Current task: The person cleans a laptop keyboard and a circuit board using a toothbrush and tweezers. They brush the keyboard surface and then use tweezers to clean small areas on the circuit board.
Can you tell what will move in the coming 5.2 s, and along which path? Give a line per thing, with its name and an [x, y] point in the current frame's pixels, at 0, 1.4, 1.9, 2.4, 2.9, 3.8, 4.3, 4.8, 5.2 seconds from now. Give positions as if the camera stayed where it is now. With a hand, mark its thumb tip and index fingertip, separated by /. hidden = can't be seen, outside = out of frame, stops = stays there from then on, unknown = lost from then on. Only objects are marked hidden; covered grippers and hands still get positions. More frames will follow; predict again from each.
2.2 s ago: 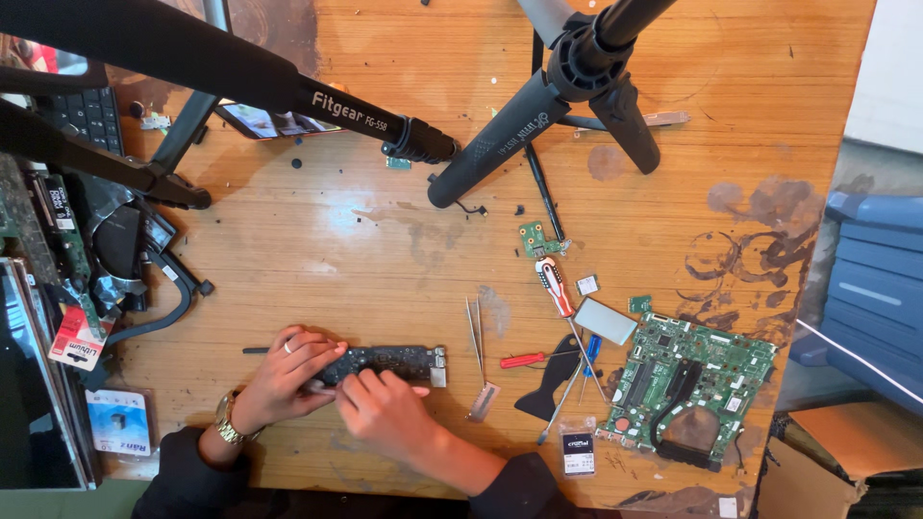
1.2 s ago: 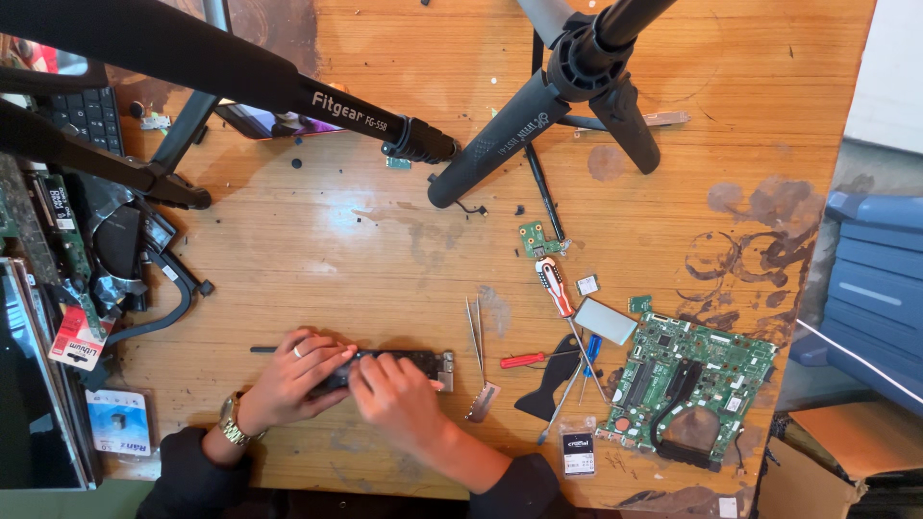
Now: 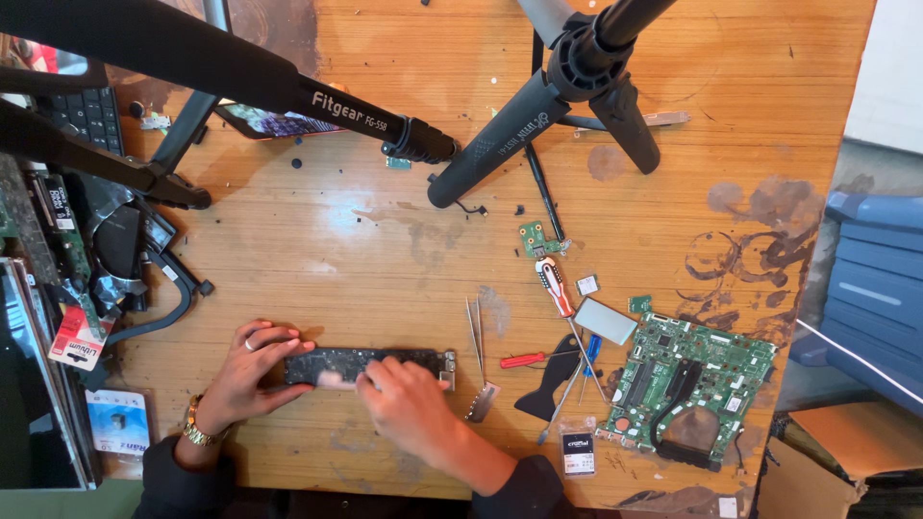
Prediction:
pink and white toothbrush: [382, 382] [369, 364] [358, 366] [342, 376] [340, 373] [361, 379] [386, 385] [348, 373] [355, 389]
right hand: [373, 389]/[368, 377] [350, 382]/[346, 368] [343, 388]/[338, 371] [330, 392]/[327, 376] [328, 392]/[325, 374] [348, 396]/[345, 383] [369, 394]/[366, 378] [328, 394]/[328, 379] [346, 401]/[341, 385]

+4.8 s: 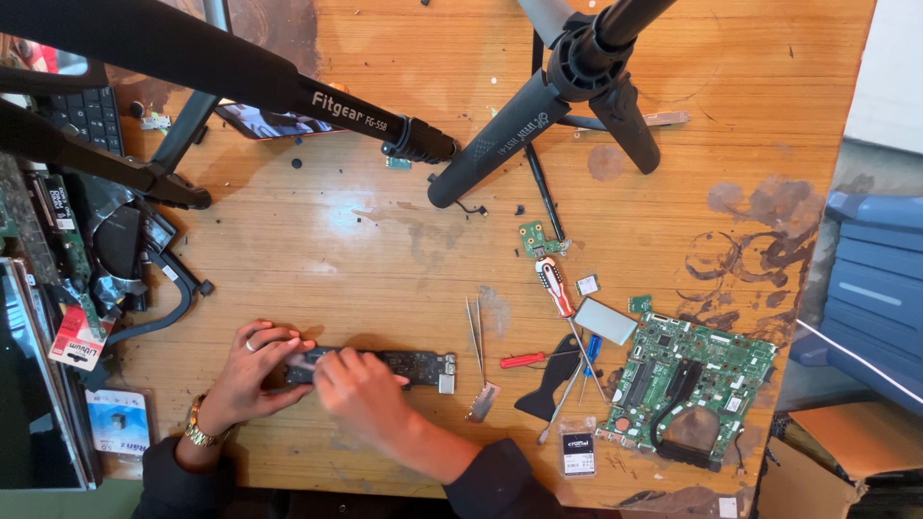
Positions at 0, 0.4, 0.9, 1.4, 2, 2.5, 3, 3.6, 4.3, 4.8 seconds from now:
pink and white toothbrush: [348, 372] [355, 388] [339, 385] [373, 376] [366, 377] [321, 363] [336, 360] [313, 350] [310, 349] [321, 349]
left hand: [307, 385]/[299, 337] [307, 387]/[300, 338] [306, 385]/[300, 338] [308, 386]/[300, 336] [287, 398]/[275, 342] [254, 361]/[256, 337] [257, 354]/[255, 338] [244, 355]/[242, 323] stops
right hand: [328, 393]/[328, 378] [345, 400]/[341, 384] [326, 399]/[324, 387] [363, 391]/[359, 374] [351, 394]/[350, 384] [309, 378]/[305, 361] [322, 375]/[316, 358] [307, 362]/[305, 352] stops

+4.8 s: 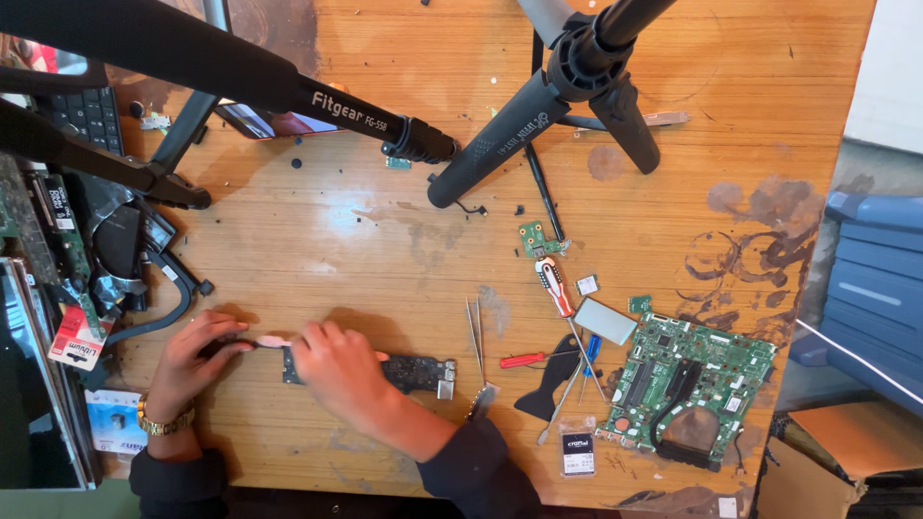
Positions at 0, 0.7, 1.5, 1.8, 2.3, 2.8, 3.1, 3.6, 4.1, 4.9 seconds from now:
pink and white toothbrush: [322, 349] [327, 365] [314, 371] [365, 375] [374, 398] [360, 395] [341, 390] [393, 386] [434, 394] [450, 402]
left hand: [246, 352]/[242, 326] [232, 353]/[254, 337] [238, 356]/[255, 335] [275, 395]/[271, 339] [286, 385]/[283, 339] [282, 385]/[283, 338] [281, 383]/[282, 337] [281, 382]/[279, 338] [280, 381]/[272, 341] [257, 372]/[241, 368]
right hand: [312, 362]/[307, 350] [313, 383]/[312, 371] [301, 387]/[301, 374] [356, 388]/[351, 364] [366, 402]/[363, 384] [353, 402]/[351, 388] [333, 396]/[330, 379] [369, 391]/[373, 377] [424, 394]/[426, 382] [434, 390]/[436, 379]

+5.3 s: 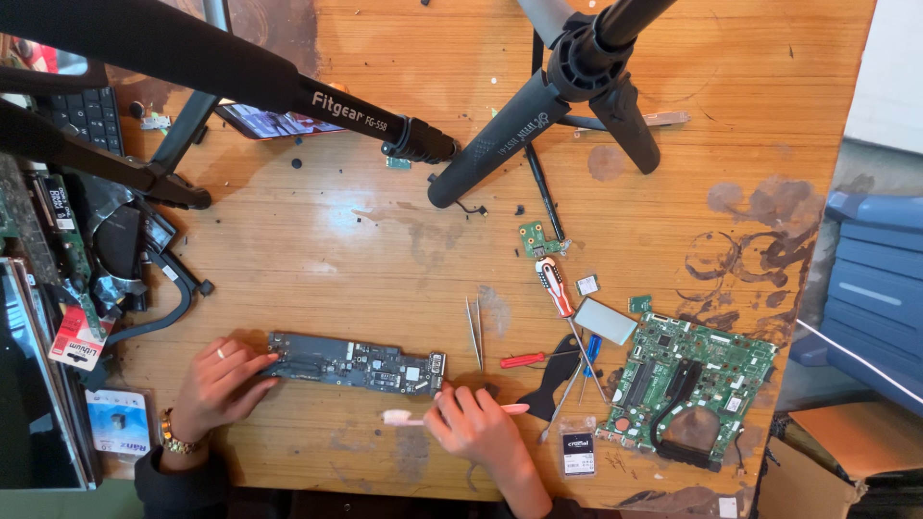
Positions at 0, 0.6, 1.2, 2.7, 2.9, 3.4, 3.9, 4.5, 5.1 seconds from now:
pink and white toothbrush: [456, 415] [464, 392] [406, 356] [355, 297] [353, 308] [347, 323] [334, 334] [351, 358] [484, 451]
left hand: [278, 382]/[273, 355] [279, 380]/[274, 336] [283, 378]/[282, 335] [280, 378]/[283, 334] [279, 378]/[284, 334] [280, 377]/[283, 332] [284, 387]/[283, 334] [283, 379]/[283, 332] [274, 387]/[268, 342]
right hand: [443, 400]/[448, 407] [448, 403]/[439, 385] [382, 363]/[380, 348] [342, 340]/[340, 328] [346, 330]/[338, 330] [342, 350]/[338, 350] [313, 359]/[310, 349] [334, 358]/[336, 356] [482, 451]/[478, 439]

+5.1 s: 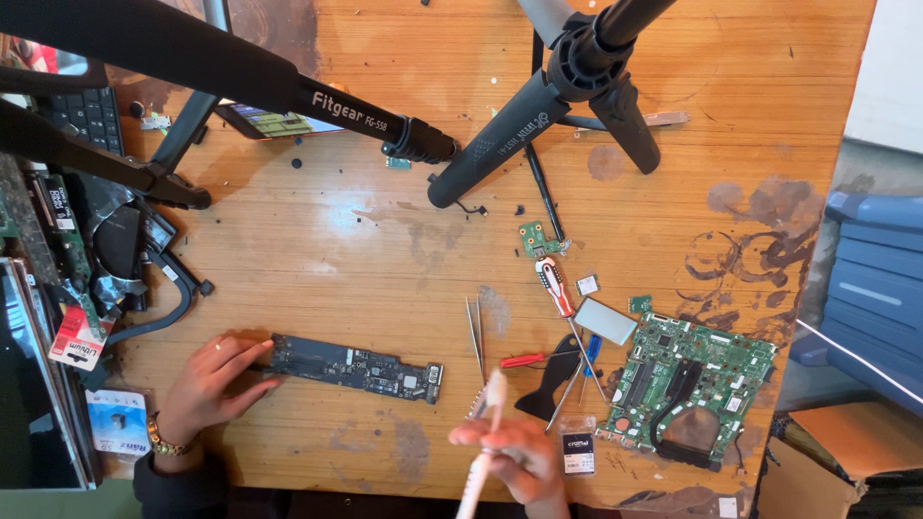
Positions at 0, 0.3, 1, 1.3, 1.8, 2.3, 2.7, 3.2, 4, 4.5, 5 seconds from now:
long narrow black circuit board: [355, 368] [355, 367] [355, 368] [354, 366] [354, 366] [354, 366] [354, 366] [346, 365] [340, 364] stops
pink and white toothbrush: [485, 450] [500, 444] [492, 431] [470, 438] [470, 443] [465, 443] [507, 450] [523, 411] [514, 412] stops
metal tweezers: [476, 339] [476, 339] [476, 339] [476, 339] [476, 339] [476, 339] [476, 339] [476, 339] [499, 388] [440, 422] [434, 415]
left hand: [274, 386]/[268, 342] [324, 404]/[324, 358] [356, 393]/[359, 346] [394, 415]/[397, 368] [414, 402]/[416, 362] [413, 401]/[417, 362] [412, 404]/[415, 362] [410, 398]/[405, 358] [405, 387]/[395, 351] stops
right hand: [482, 451]/[478, 438] [476, 430]/[491, 426] [452, 423]/[469, 407] [444, 437]/[451, 402] [457, 419]/[449, 395] [450, 427]/[442, 400] [488, 427]/[484, 406] [521, 419]/[544, 433] [480, 371]/[493, 364] [419, 392]/[439, 402] [415, 385]/[435, 394]

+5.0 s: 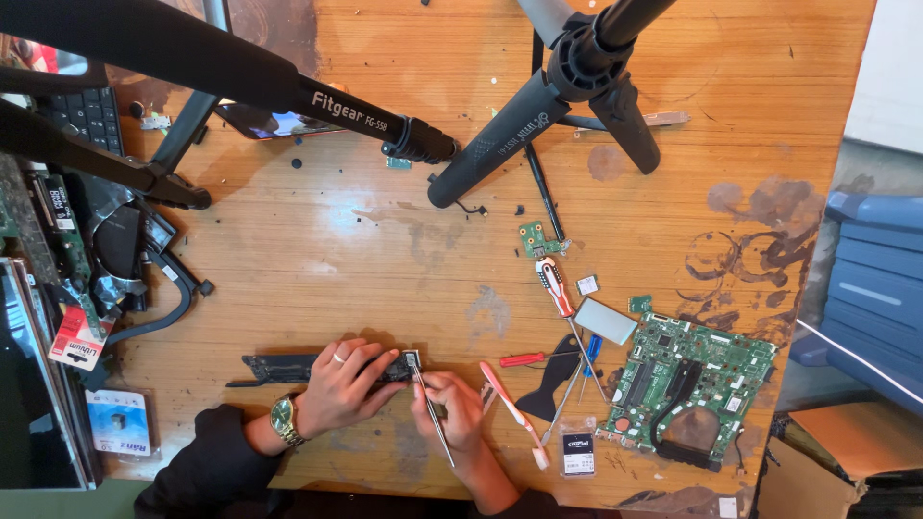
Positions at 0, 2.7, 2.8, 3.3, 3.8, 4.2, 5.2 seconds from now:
long narrow black circuit board: [335, 368] [247, 493] [247, 491] [259, 482] [273, 489] [281, 477] [348, 373]
metal tweezers: [434, 415] hidden hidden [368, 511] [388, 491] [394, 489] [520, 454]
left hand: [402, 383]/[394, 350] [293, 511]/[311, 514] [294, 509]/[312, 514] [312, 489]/[331, 502] [336, 495]/[350, 493] [351, 484]/[362, 479] [338, 392]/[343, 348]
right hand: [415, 385]/[435, 395] outside outside outside/[359, 516] [366, 508]/[368, 492] [373, 496]/[379, 483] [512, 411]/[519, 393]

